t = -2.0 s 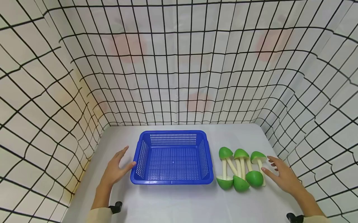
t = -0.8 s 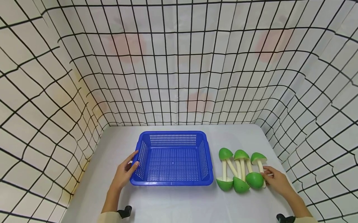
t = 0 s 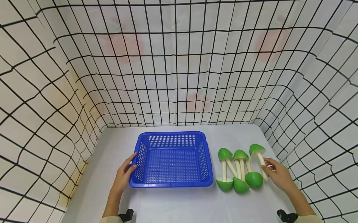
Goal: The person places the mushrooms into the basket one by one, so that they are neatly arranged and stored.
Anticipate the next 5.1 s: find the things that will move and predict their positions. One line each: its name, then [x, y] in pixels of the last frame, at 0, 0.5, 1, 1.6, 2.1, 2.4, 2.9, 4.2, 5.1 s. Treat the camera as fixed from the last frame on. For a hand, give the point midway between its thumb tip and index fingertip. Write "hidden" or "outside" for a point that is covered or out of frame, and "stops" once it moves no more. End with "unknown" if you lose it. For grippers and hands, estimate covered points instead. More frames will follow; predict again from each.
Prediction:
green-capped toy mushroom: [261, 159] [255, 153] [241, 147] [225, 144] [211, 145] [205, 145] [198, 145] [175, 149] [164, 150]
right hand: [264, 162] [257, 155] [243, 149] [227, 147] [213, 147] [207, 148] [199, 147] [177, 151] [167, 153]

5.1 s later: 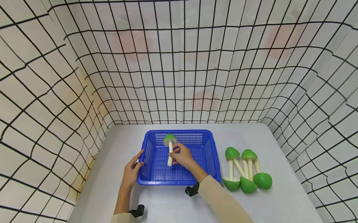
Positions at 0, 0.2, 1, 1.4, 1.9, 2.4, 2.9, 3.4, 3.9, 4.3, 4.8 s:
green-capped toy mushroom: [171, 148] [168, 151] [162, 156] [158, 158] stops
right hand: [173, 151] [170, 154] [164, 159] [162, 160] [162, 161] [167, 158] [176, 155] [186, 152] [196, 151] [205, 151] [217, 150]

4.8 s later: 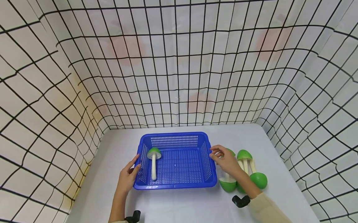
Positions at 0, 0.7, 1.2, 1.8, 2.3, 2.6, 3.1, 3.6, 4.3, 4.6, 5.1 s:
green-capped toy mushroom: [255, 172] [255, 172] [255, 172] [255, 172] [254, 171] [255, 172] [256, 172] [256, 170] [253, 165] [250, 162] [242, 158]
right hand: [212, 151] [230, 152] [239, 156] [250, 163] [254, 167] [257, 167] [257, 167] [257, 165] [254, 159] [251, 156] [244, 151]

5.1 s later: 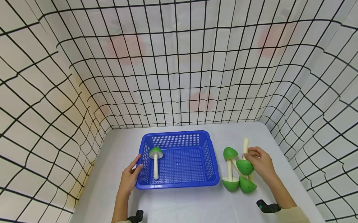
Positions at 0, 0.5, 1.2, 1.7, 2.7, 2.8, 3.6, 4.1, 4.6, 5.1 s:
green-capped toy mushroom: [245, 158] [237, 155] [228, 152] [219, 150] [207, 150] [206, 150] [194, 153] [187, 153] [182, 153] [176, 155]
right hand: [247, 151] [239, 148] [229, 144] [221, 143] [210, 143] [208, 143] [196, 147] [190, 148] [185, 148] [179, 150]

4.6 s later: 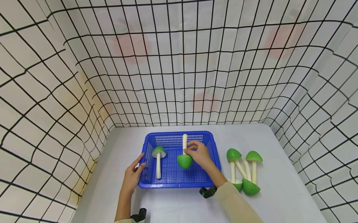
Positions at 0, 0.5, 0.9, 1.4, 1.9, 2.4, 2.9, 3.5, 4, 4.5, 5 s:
green-capped toy mushroom: [185, 153] [179, 155] [173, 160] [168, 164] stops
right hand: [188, 148] [182, 150] [177, 155] [172, 159] [171, 161] [170, 161] [171, 159] [181, 154] [198, 151] [219, 146] [235, 148]

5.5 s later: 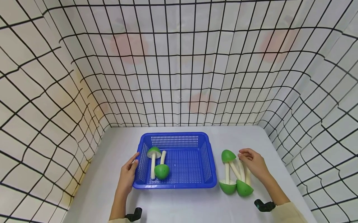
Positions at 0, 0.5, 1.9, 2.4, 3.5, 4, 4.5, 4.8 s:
green-capped toy mushroom: [247, 166] [247, 166] [246, 167] [248, 165] [246, 153] [239, 148] [232, 146] [227, 146]
right hand: [241, 152] [249, 157] [249, 170] [250, 168] [247, 155] [240, 151] [233, 149] [229, 148]

